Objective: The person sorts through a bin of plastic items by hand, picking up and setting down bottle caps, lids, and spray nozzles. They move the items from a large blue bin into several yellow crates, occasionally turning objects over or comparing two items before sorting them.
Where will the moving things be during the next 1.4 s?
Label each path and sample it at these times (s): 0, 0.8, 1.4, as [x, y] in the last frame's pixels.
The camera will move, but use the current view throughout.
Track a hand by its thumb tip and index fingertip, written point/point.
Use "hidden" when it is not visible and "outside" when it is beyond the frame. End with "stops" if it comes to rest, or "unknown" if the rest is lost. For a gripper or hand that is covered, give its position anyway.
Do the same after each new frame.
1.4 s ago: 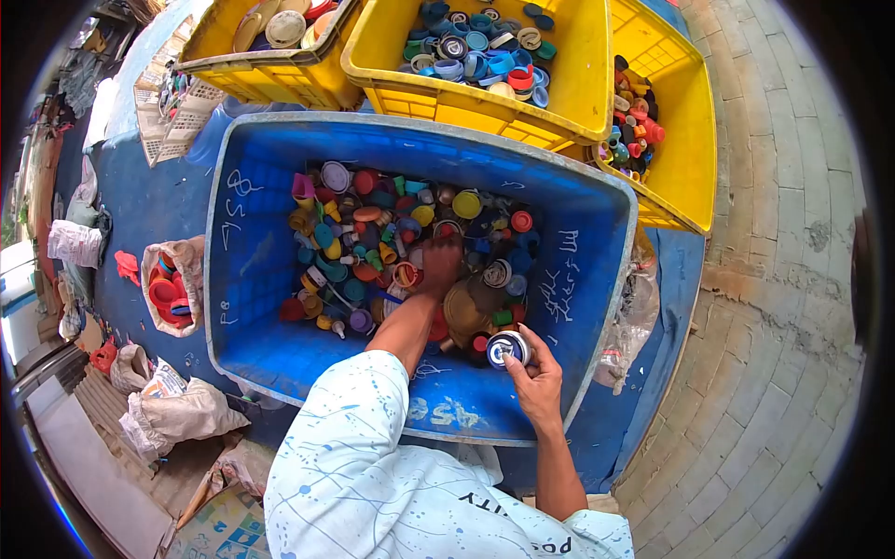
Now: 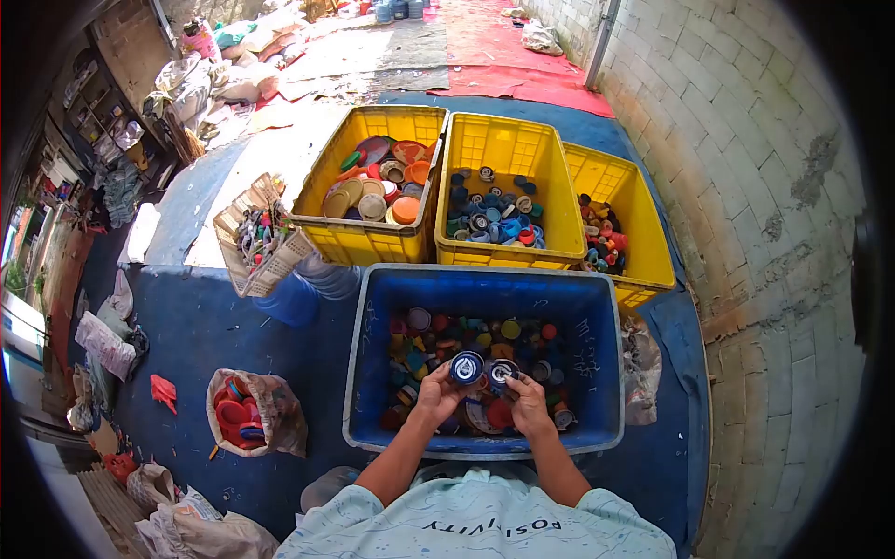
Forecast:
dark blue round lid with white logo: [466, 368] [483, 233] hidden
dark blue round lid with white logo and pale rim: [502, 373] [526, 252] hidden
left hand: [448, 362]/[461, 357] [456, 232]/[476, 235] [411, 352]/[420, 357]
right hand: [509, 380]/[509, 373] [536, 259]/[531, 258] [519, 359]/[519, 357]

